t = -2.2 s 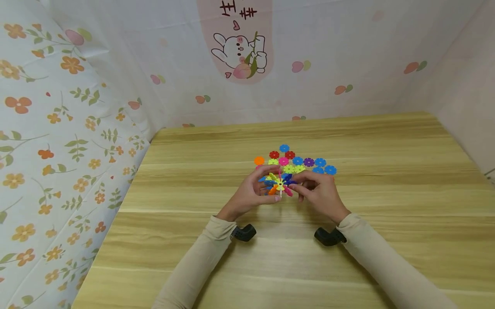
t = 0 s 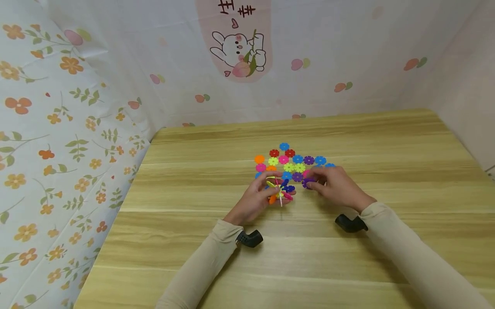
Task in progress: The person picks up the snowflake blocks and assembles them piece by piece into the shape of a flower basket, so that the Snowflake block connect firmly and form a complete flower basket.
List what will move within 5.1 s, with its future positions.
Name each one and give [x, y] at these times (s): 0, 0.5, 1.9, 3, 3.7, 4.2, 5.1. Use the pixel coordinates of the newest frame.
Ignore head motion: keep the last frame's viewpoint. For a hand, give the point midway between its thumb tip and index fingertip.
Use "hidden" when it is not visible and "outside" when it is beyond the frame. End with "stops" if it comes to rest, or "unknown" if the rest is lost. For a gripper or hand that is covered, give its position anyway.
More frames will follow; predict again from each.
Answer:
purple snowflake block: [307, 183] [299, 181] [296, 183] [284, 180] [280, 180] [281, 179] hidden
red snowflake block: hidden hidden hidden [328, 176] [325, 180] [310, 182] [293, 188]
left hand: [283, 181] [286, 182] [292, 183] [289, 182] [288, 182] [288, 180] [292, 183]
right hand: [310, 184] [302, 182] [303, 185] [330, 178] [328, 182] [314, 182] [300, 182]

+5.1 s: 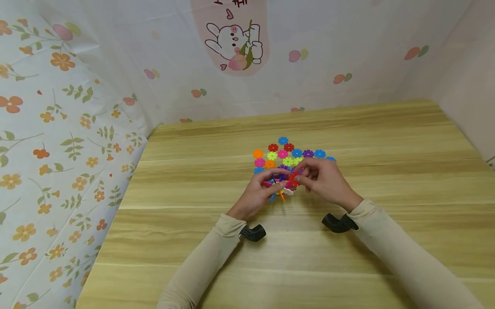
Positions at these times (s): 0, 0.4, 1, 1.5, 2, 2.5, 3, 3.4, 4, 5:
red snowflake block: [292, 183] [292, 182] [291, 180] [283, 174] [283, 173] [283, 171] [283, 171] [284, 171] hidden [282, 170]
blue snowflake block: [331, 160] [331, 160] [331, 160] [330, 162] [329, 169] [315, 171] [298, 176] [295, 178] [293, 181] [294, 172]
right hand: [299, 177] [296, 179] [303, 175] [330, 165] [329, 170] [318, 172] [302, 175] [299, 179] [296, 181] [295, 172]

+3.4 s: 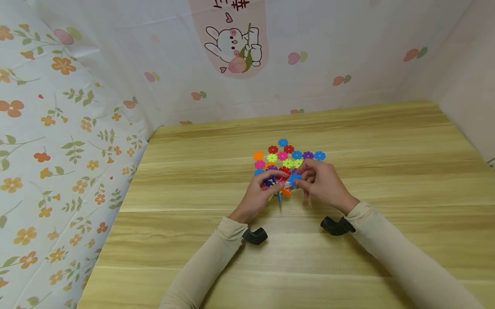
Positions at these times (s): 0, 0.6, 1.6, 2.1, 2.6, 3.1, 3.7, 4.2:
red snowflake block: [284, 173] hidden [281, 172] [273, 171] stops
blue snowflake block: [295, 180] [293, 184] [293, 175] [286, 175] [285, 176] [283, 172] stops
pink snowflake block: [308, 171] [308, 171] [308, 171] [308, 171] [308, 170] [306, 172] [294, 174] [294, 176]
right hand: [299, 181] [295, 184] [295, 174] [309, 165] [311, 172] [311, 173] [297, 173] [297, 176]

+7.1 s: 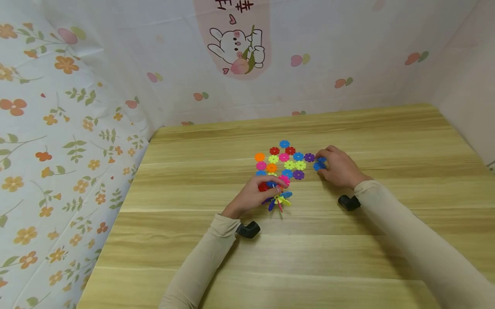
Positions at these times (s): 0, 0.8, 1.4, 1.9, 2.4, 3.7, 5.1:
blue snowflake block: [271, 184] [271, 182] [268, 180] [270, 181] [271, 182] [259, 183] [262, 181]
pink snowflake block: [284, 181] [284, 178] [282, 176] [282, 176] [284, 177] [267, 171] [269, 170]
blue snowflake block: [319, 166] [311, 179] [293, 178] [292, 179] [291, 181] [278, 170] [281, 169]
right hand: [320, 165] [312, 179] [296, 179] [295, 182] [294, 186] [302, 174] [297, 174]

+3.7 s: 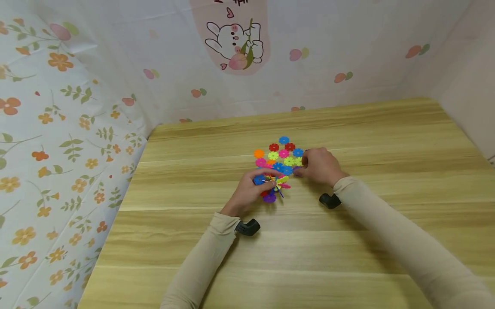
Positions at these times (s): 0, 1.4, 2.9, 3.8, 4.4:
purple snowflake block: [298, 171] [292, 171] [292, 176] [288, 178] [287, 176]
right hand: [302, 171] [297, 171] [295, 177] [301, 170] [324, 157]

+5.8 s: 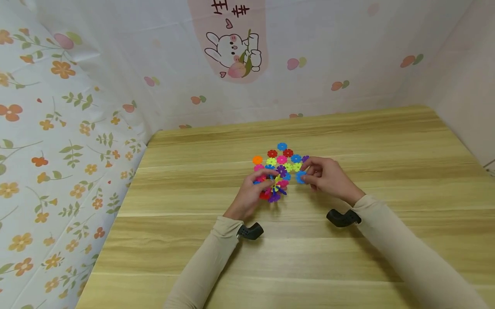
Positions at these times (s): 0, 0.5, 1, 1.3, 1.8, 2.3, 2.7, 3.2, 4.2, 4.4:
blue snowflake block: [270, 169] [271, 168] [271, 168] [272, 170] [263, 170] [265, 169] [266, 169] [263, 167] stops
purple snowflake block: [281, 171] [282, 170] [282, 170] [283, 172] [274, 171] [275, 171] [276, 169] [275, 168] [271, 163] [272, 163]
blue snowflake block: [302, 178] [292, 175] [288, 178] [287, 180] [283, 178] [284, 177] [285, 176] [284, 174] [280, 169] [281, 170]
purple snowflake block: [306, 158] [306, 158] [306, 158] [306, 158] [306, 158] [308, 161] [307, 162] [308, 171] [287, 180] [285, 182]
right hand: [305, 176] [296, 174] [293, 180] [291, 183] [305, 167] [313, 163] [314, 165] [312, 172] [291, 180] [290, 180]

